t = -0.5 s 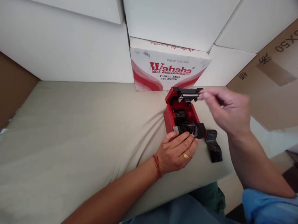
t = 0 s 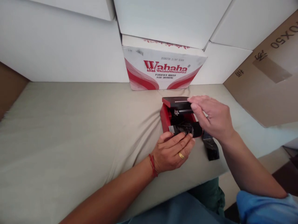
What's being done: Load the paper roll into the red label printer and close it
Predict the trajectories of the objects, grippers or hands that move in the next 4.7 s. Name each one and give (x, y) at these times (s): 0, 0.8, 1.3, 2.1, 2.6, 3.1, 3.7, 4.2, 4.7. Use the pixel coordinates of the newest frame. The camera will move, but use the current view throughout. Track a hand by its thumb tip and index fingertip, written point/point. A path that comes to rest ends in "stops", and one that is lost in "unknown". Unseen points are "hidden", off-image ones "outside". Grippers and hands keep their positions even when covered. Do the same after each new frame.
black roll with white core: (180, 122) (184, 132) (185, 131) (180, 119) (214, 132) (196, 158) stops
black roll with white core: (210, 144) (210, 144) (210, 144) (210, 144) (210, 144) (209, 137) (202, 127) (179, 120) (180, 122)
left hand: (187, 150)/(197, 143) (181, 143)/(183, 130) (171, 127)/(161, 104) (169, 122)/(163, 107) (162, 117)/(163, 109) (162, 116)/(161, 119) (168, 128)/(168, 121) (186, 145)/(195, 137) (187, 145)/(196, 140)
right hand: (193, 105)/(184, 103) (195, 145)/(185, 137) (199, 143)/(189, 136) (182, 113)/(177, 113) (216, 138)/(210, 131) (206, 134)/(200, 128) (202, 127)/(196, 119) (182, 116)/(175, 109) (183, 110)/(179, 110)

